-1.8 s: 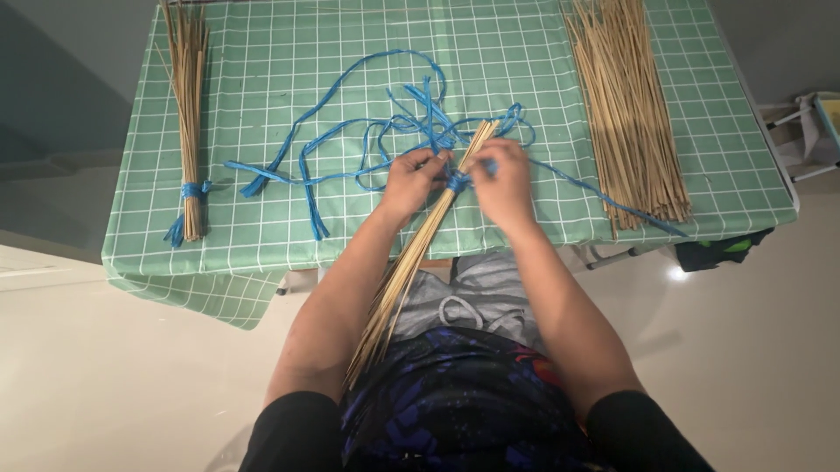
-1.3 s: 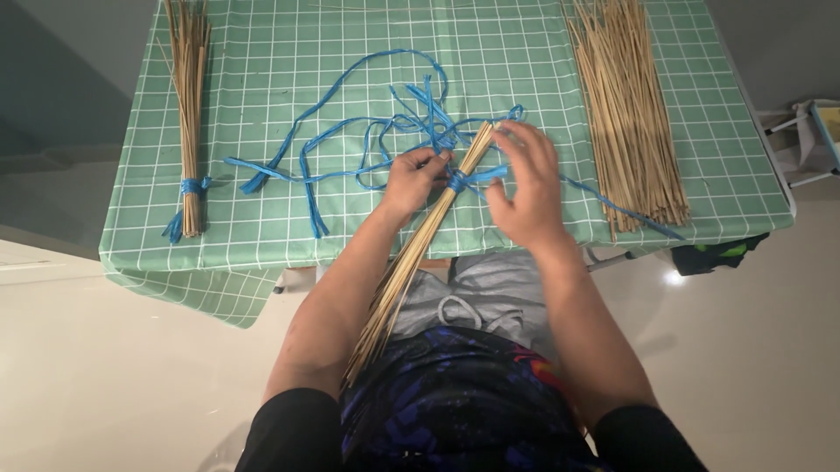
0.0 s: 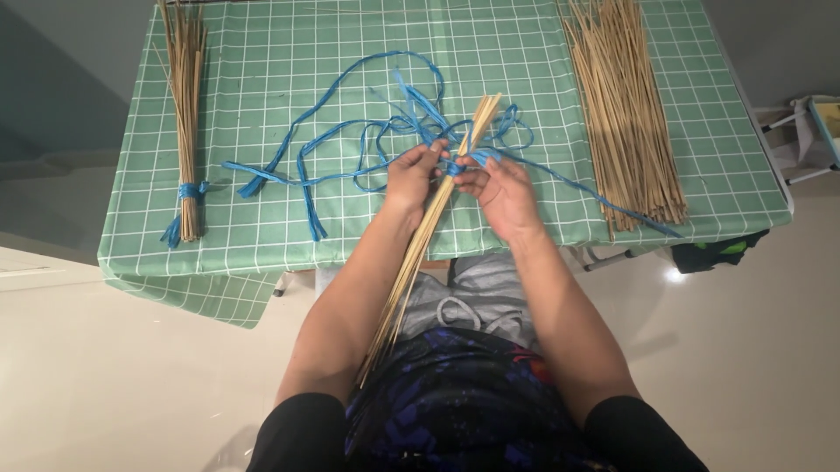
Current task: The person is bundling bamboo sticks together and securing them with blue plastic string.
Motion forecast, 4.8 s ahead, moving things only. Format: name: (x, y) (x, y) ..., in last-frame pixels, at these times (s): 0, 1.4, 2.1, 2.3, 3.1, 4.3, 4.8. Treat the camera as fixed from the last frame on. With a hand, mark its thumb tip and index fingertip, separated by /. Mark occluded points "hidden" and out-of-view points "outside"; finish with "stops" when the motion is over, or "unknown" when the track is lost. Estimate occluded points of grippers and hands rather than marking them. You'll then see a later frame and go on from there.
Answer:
bundle of bamboo sticks: (421, 240) (406, 261) (411, 255) (414, 251) (405, 270) stops
blue plastic string: (455, 167) (455, 170) (452, 175) (450, 174) (447, 173) (441, 183) (443, 180)
left hand: (439, 144)/(446, 143) (458, 169)/(447, 157) (456, 156)/(452, 167) (455, 156)/(454, 166) (444, 168)/(447, 166) (442, 170)/(433, 185) (442, 164)/(440, 183)
right hand: (488, 159)/(475, 158) (451, 161)/(459, 151) (455, 162)/(457, 145) (462, 152)/(461, 148) (456, 154)/(455, 150) (457, 179)/(447, 178) (449, 183)/(452, 184)

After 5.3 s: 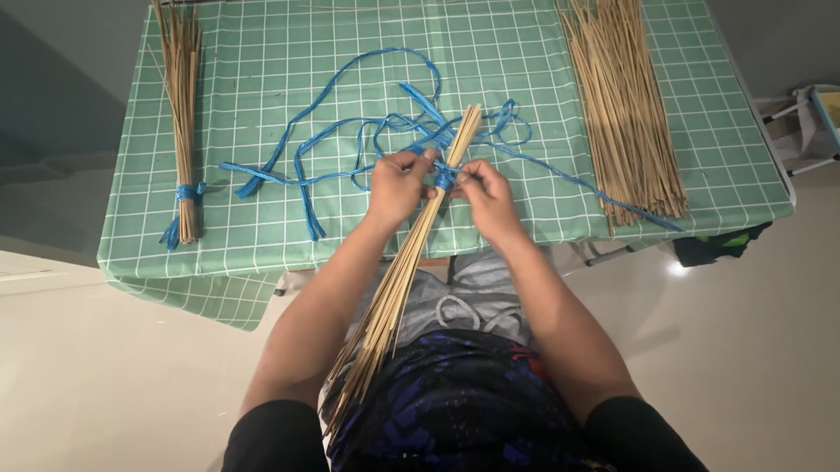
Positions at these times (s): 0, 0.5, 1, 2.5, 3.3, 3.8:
bundle of bamboo sticks: (404, 265) (412, 256) (428, 231) (468, 73) (280, 143) (321, 150)
blue plastic string: (444, 177) (448, 171) (466, 155) (439, 251) (320, 198) (349, 205)
left hand: (432, 152)/(436, 167) (415, 145)/(425, 166) (447, 267)/(446, 243) (442, 292)/(432, 278) (342, 191)/(358, 227) (373, 204)/(387, 261)
right hand: (461, 174)/(458, 176) (464, 179)/(464, 179) (495, 156)/(495, 155) (431, 285)/(424, 283) (378, 294)/(381, 255) (394, 304)/(406, 258)

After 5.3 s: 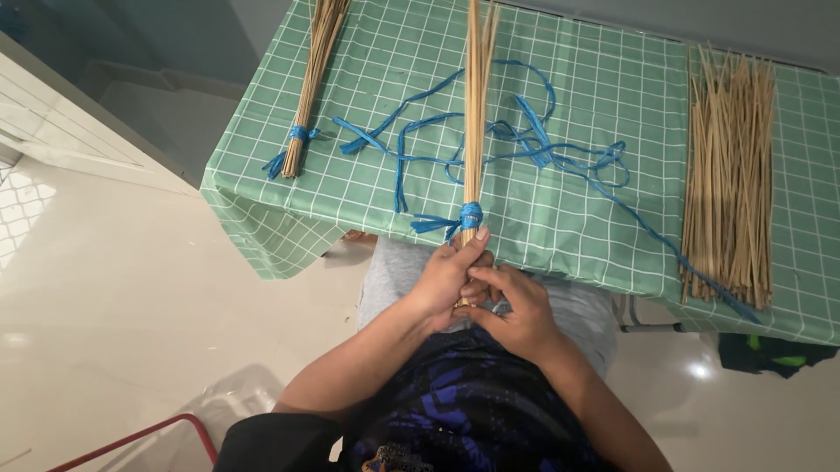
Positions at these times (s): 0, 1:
bundle of bamboo sticks: (474, 142) (421, 93)
blue plastic string: (470, 215) (404, 170)
left hand: (487, 234)/(481, 257) (399, 198)/(419, 196)
right hand: (463, 305)/(474, 267) (493, 292)/(505, 270)

